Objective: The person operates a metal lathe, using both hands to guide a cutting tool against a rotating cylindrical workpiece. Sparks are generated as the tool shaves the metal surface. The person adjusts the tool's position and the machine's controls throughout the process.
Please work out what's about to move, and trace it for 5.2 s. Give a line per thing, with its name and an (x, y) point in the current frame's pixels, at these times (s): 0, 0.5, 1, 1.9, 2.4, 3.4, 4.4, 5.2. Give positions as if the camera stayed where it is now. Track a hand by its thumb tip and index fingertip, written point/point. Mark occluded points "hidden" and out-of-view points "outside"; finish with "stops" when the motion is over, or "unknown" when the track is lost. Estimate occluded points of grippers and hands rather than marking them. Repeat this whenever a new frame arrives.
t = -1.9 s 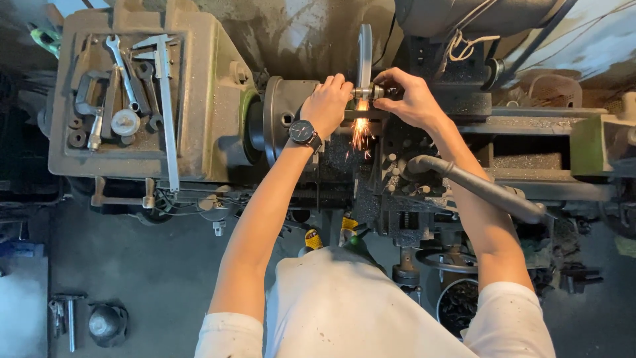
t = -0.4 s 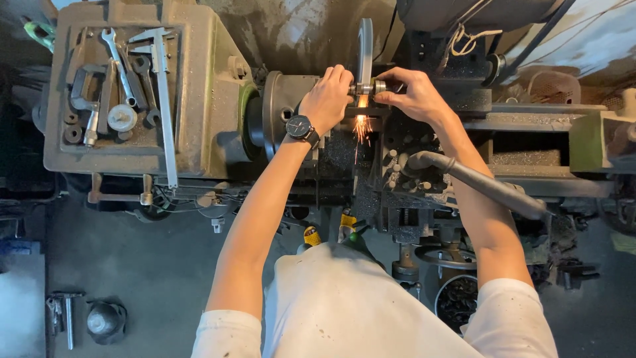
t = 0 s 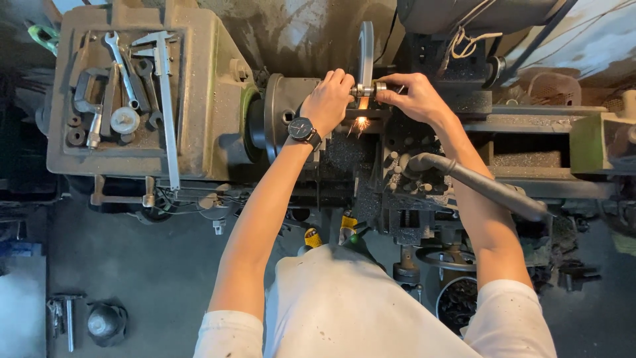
right hand: (373, 96)/(377, 82) (374, 100)/(378, 76) (378, 89)/(377, 87) (374, 101)/(377, 78) (373, 101)/(377, 79) (374, 100)/(378, 79) (374, 94)/(376, 78) (374, 83)/(375, 81)

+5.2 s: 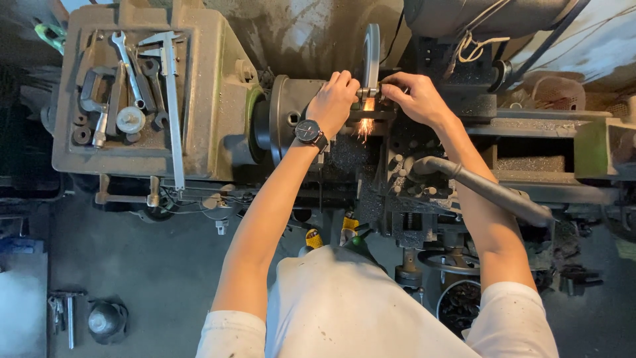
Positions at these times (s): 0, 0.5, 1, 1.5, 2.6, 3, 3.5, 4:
right hand: (379, 85)/(381, 83) (379, 106)/(383, 81) (380, 97)/(382, 82) (380, 93)/(381, 84) (381, 104)/(383, 79) stops

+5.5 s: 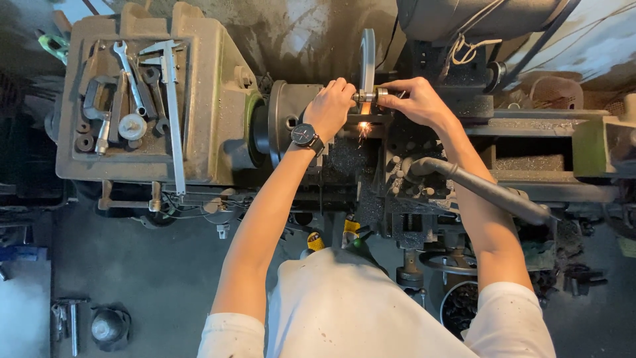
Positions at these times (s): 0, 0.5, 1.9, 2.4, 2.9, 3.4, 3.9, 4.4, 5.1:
stepped metal shaft workpiece: (371, 95) (372, 95) (371, 96) (371, 96) (371, 97) (370, 96) (380, 113) (390, 117) (384, 114)
lathe carriage handwheel: (451, 263) (451, 263) (451, 263) (451, 263) (451, 263) (451, 263) (451, 263) (451, 263) (440, 274)
left hand: (353, 101)/(355, 95) (353, 101)/(354, 92) (352, 105)/(353, 94) (351, 100)/(352, 96) (354, 105)/(350, 93) (353, 100)/(351, 97) (355, 117)/(353, 109) (363, 117)/(368, 112) (358, 113)/(366, 106)
right hand: (376, 101)/(378, 88) (376, 106)/(377, 82) (376, 103)/(377, 90) (376, 99)/(377, 89) (375, 100)/(377, 88) (376, 105)/(380, 83) (413, 136)/(422, 92) (526, 277)/(539, 279) (448, 275)/(452, 271)

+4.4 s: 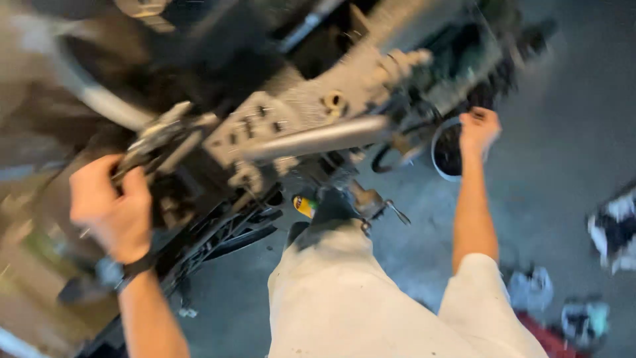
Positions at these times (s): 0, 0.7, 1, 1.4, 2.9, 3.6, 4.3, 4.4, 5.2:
stepped metal shaft workpiece: (157, 134) (150, 136) (135, 140) (124, 153) (110, 141) (104, 146) (103, 144) (105, 143) (101, 149)
lathe carriage handwheel: (402, 149) (403, 159) (399, 148) (397, 152) (335, 239) stops
left hand: (125, 168)/(122, 160) (120, 166)/(111, 157) (109, 173)/(98, 168) (101, 184)/(95, 181) (106, 156)/(103, 149) (101, 162)/(93, 157) (105, 159)/(91, 153) (107, 158)/(94, 154) (103, 164)/(85, 157)
right hand: (463, 115)/(475, 108) (409, 154)/(411, 147) (428, 155)/(437, 162) (397, 175)/(399, 181) (126, 156)/(87, 139) (91, 156)/(93, 133) (92, 154)/(93, 132) (90, 145)/(97, 131) (114, 160)/(86, 137)

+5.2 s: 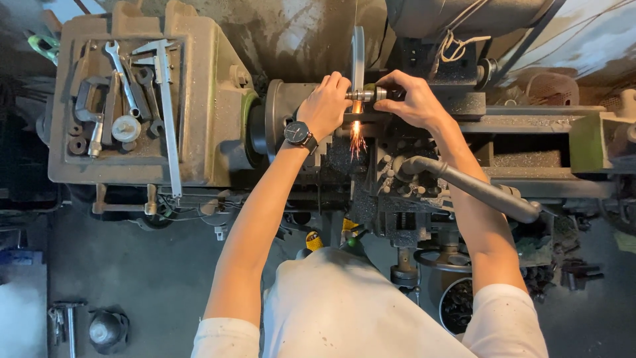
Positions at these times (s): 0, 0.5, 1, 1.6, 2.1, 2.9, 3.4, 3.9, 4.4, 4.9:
right hand: (375, 106)/(377, 84) (374, 97)/(376, 85) (376, 104)/(379, 82) (378, 89)/(380, 81) (378, 107)/(379, 83) (373, 97)/(376, 87) (375, 97)/(377, 79) (377, 98)/(379, 86) (375, 101)/(380, 77) (376, 107)/(380, 84)

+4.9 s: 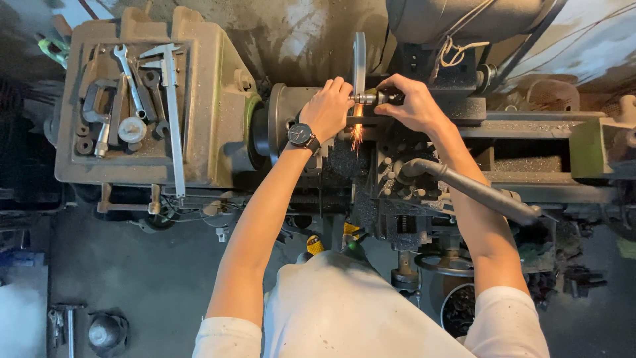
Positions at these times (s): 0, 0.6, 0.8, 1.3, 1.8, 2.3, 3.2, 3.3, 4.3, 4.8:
right hand: (376, 110)/(380, 88) (375, 101)/(378, 90) (375, 99)/(378, 88) (373, 103)/(377, 86) (375, 98)/(378, 85) (376, 113)/(378, 87) (373, 98)/(376, 90) (373, 97)/(375, 90) (374, 104)/(377, 85) (377, 92)/(379, 87)

